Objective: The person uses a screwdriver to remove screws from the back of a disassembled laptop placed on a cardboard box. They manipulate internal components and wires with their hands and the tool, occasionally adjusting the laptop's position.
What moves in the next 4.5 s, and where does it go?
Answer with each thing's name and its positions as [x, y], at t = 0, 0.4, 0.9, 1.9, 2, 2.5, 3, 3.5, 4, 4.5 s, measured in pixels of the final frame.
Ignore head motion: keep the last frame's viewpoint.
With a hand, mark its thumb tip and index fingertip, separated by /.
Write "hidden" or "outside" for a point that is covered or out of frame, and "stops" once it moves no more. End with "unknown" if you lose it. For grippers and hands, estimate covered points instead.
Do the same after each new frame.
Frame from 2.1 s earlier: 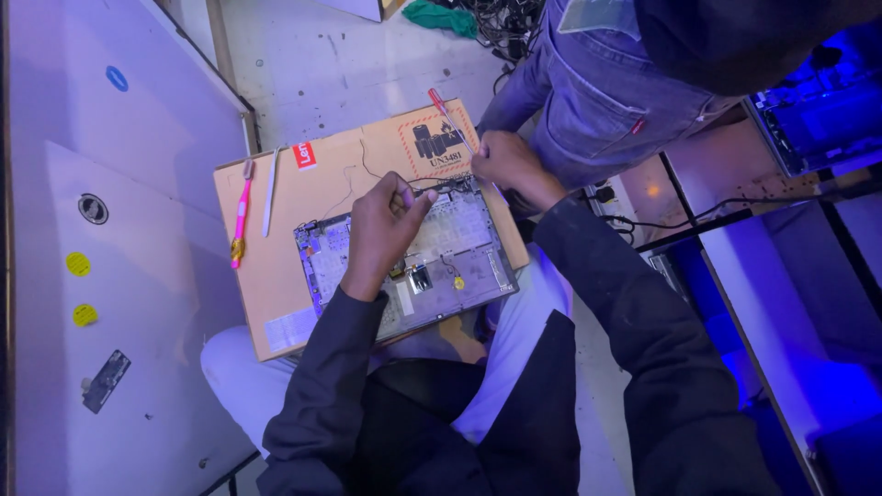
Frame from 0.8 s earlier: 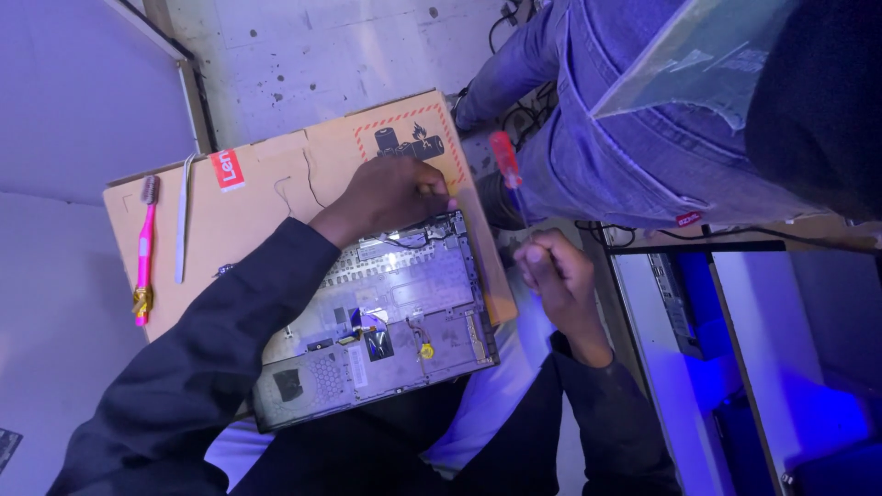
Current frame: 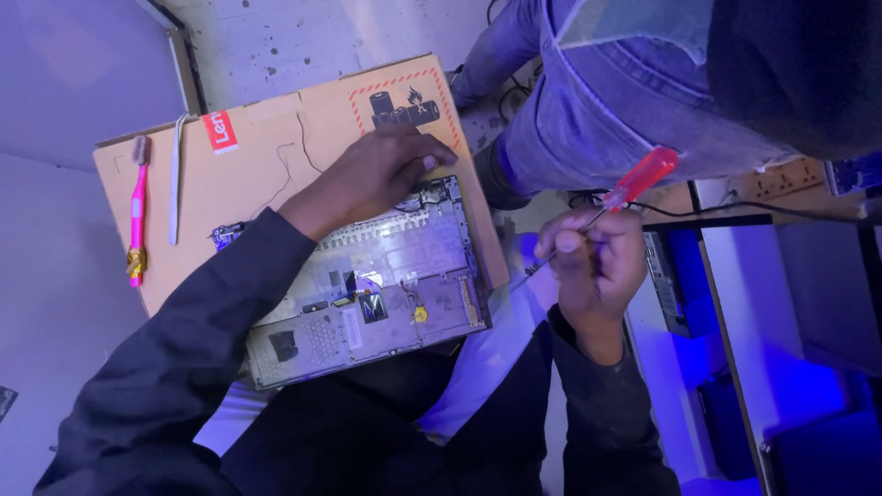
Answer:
red-handled screwdriver: [595, 220] [565, 235] [539, 226] [558, 261] [560, 268] [543, 275] [553, 267] [543, 255] [547, 249] [543, 243]
left hand: [430, 163]/[447, 164] [403, 274]/[409, 270] [419, 340]/[419, 325] [514, 262]/[503, 257] [517, 263]/[495, 259] [463, 268]/[470, 237] [452, 269]/[455, 249] [453, 263]/[461, 241] [459, 271]/[463, 238] [457, 273]/[458, 249]
right hand: [566, 234]/[569, 224] [562, 235]/[547, 215] [539, 227]/[528, 209] [524, 253]/[553, 231] [530, 246]/[577, 229] [571, 291]/[546, 234] [601, 274]/[570, 219] [592, 258]/[562, 206] [590, 245]/[558, 198] [588, 243]/[560, 198]

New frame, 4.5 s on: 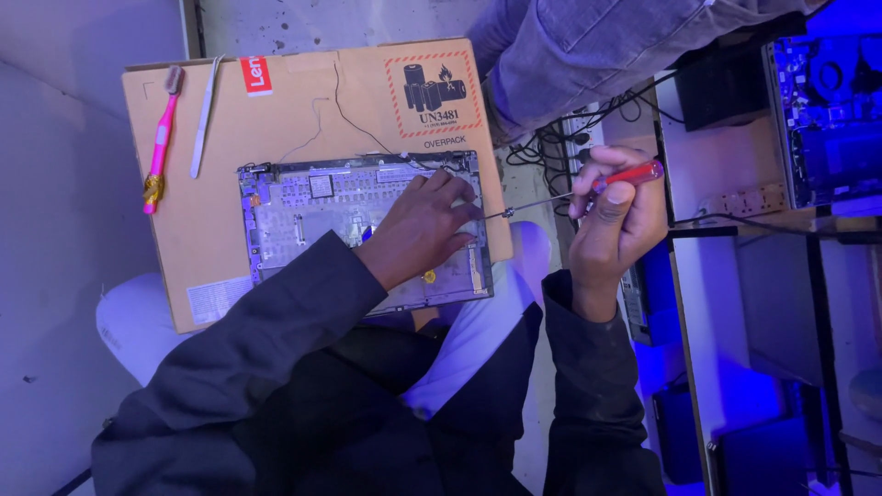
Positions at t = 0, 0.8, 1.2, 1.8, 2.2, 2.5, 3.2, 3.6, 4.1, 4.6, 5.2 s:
red-handled screwdriver: [579, 192] [573, 193] [578, 193] [576, 193] [554, 196] [565, 220] [560, 228] [558, 222] [581, 219] [607, 250] [624, 311]
left hand: [469, 240]/[473, 218] [471, 242]/[472, 222] [472, 241]/[473, 223] [471, 240]/[477, 221] [493, 233]/[512, 199] [521, 218]/[527, 230] [508, 220]/[524, 243] [527, 224]/[523, 225] [538, 236]/[532, 193] [466, 245]/[473, 240] [483, 326]/[485, 327]
right hand: [625, 186]/[594, 156] [603, 184]/[589, 170] [611, 182]/[600, 171] [610, 188]/[594, 169] [545, 200]/[541, 169] [555, 226]/[562, 203] [544, 212]/[590, 190] [551, 209]/[575, 202] [611, 219]/[608, 203] [688, 249]/[678, 235] [700, 329]/[680, 308]

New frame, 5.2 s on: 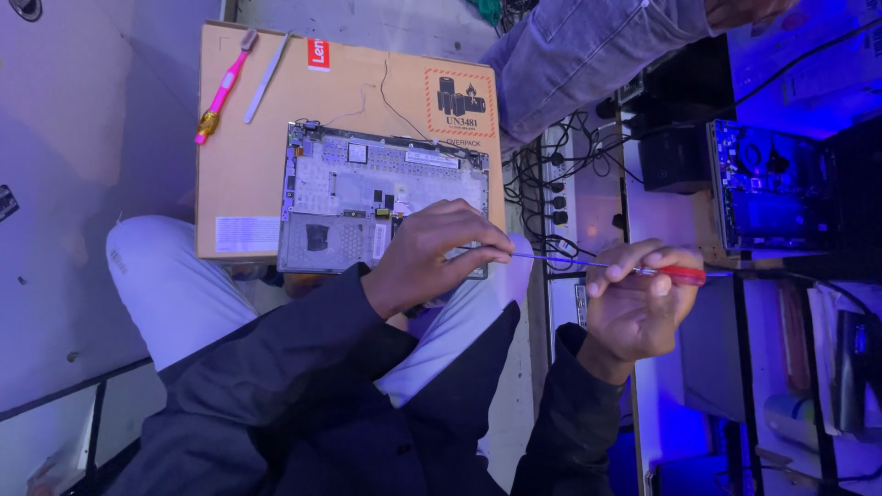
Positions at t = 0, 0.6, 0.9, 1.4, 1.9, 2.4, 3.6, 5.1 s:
red-handled screwdriver: [613, 266] [589, 275] [552, 266] [453, 203] [449, 158] [513, 182] [577, 200] [537, 160]
left hand: [509, 254]/[513, 250] [484, 265]/[492, 250] [414, 268]/[423, 251] [280, 227]/[266, 210] [302, 207]/[279, 189] [317, 203]/[308, 170] [343, 212]/[354, 163] [359, 202]/[356, 167]
right hand: [671, 278]/[656, 264] [647, 288]/[634, 278] [627, 278]/[618, 255] [501, 192]/[516, 163] [493, 121]/[509, 109] [573, 155]/[575, 110] [653, 188]/[640, 154] [573, 154]/[577, 142]

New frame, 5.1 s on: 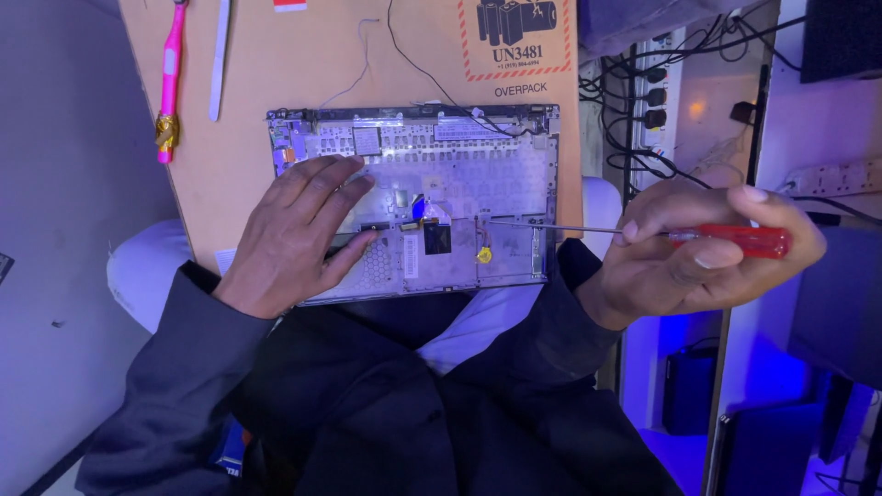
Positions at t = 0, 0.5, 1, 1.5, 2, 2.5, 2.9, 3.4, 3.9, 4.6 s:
red-handled screwdriver: [655, 234] [639, 235] [643, 232] [609, 271] [594, 299] [584, 307] [540, 339] [587, 316] [570, 314] [601, 316]
left hand: [379, 231]/[369, 182] [380, 230]/[370, 181] [381, 228]/[371, 181] [381, 230]/[371, 185] [382, 235]/[374, 192] [379, 234]/[372, 192] [379, 235]/[372, 193] [374, 242]/[366, 196] [378, 258]/[368, 210] [782, 224]/[863, 51]
right hand: [736, 254]/[742, 197] [723, 258]/[735, 197] [728, 257]/[740, 192] [647, 298]/[767, 252] [603, 321]/[624, 312] [693, 345]/[608, 335] [585, 357]/[553, 312] [756, 393]/[663, 299] [676, 314]/[712, 236] [728, 303]/[756, 161]

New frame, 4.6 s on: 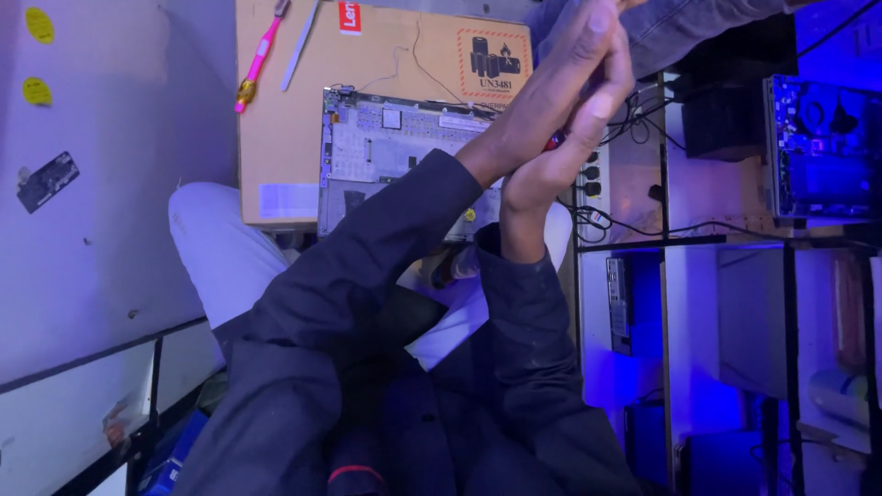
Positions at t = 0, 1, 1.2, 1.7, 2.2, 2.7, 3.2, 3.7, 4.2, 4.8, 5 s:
red-handled screwdriver: [553, 142] hidden hidden hidden [562, 151] [621, 197] [616, 219] [626, 258] [644, 286] [659, 312] [655, 311]
left hand: [623, 42]/[653, 2] [646, 153]/[647, 129] [593, 146]/[640, 136] [605, 169]/[638, 133] [586, 191]/[597, 86] [484, 228]/[494, 221] [469, 222]/[482, 216] [516, 262]/[532, 262] [527, 287]/[541, 287] [543, 317]/[563, 317] [543, 323]/[562, 321]
right hand: [612, 97]/[614, 30] [560, 160]/[559, 147] [558, 155]/[540, 142] [545, 150]/[541, 145] [549, 152]/[543, 135] [659, 192]/[659, 166] [669, 220]/[671, 191] [664, 255]/[681, 231] [686, 287]/[717, 283] [710, 313]/[738, 330] [715, 307]/[736, 323]

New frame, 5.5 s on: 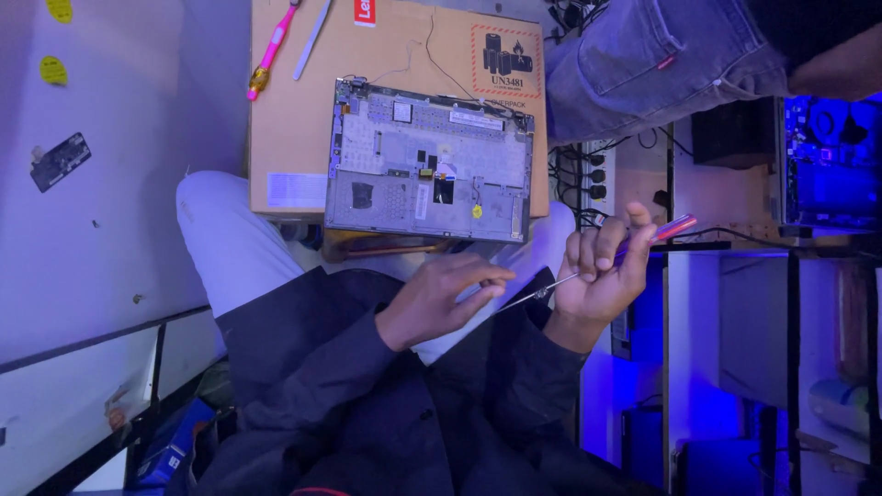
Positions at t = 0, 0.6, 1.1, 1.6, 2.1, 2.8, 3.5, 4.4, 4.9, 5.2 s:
red-handled screwdriver: [595, 266] [586, 264] [579, 260] [580, 259] [574, 254] [571, 243] [548, 222] stops
left hand: [503, 289]/[511, 282] [395, 179]/[418, 130] [394, 173]/[422, 129] [395, 167]/[429, 130] [397, 164]/[434, 125] [339, 139]/[338, 113] [342, 189]/[331, 121] [357, 176]/[374, 136] [364, 174]/[372, 140] [367, 173]/[370, 131]
right hand: [655, 234]/[638, 205] [614, 228]/[594, 213] [607, 226]/[587, 210] [608, 224]/[586, 209] [599, 219]/[578, 206] [613, 209]/[571, 196] [566, 191]/[538, 190] [561, 192]/[536, 194] stops

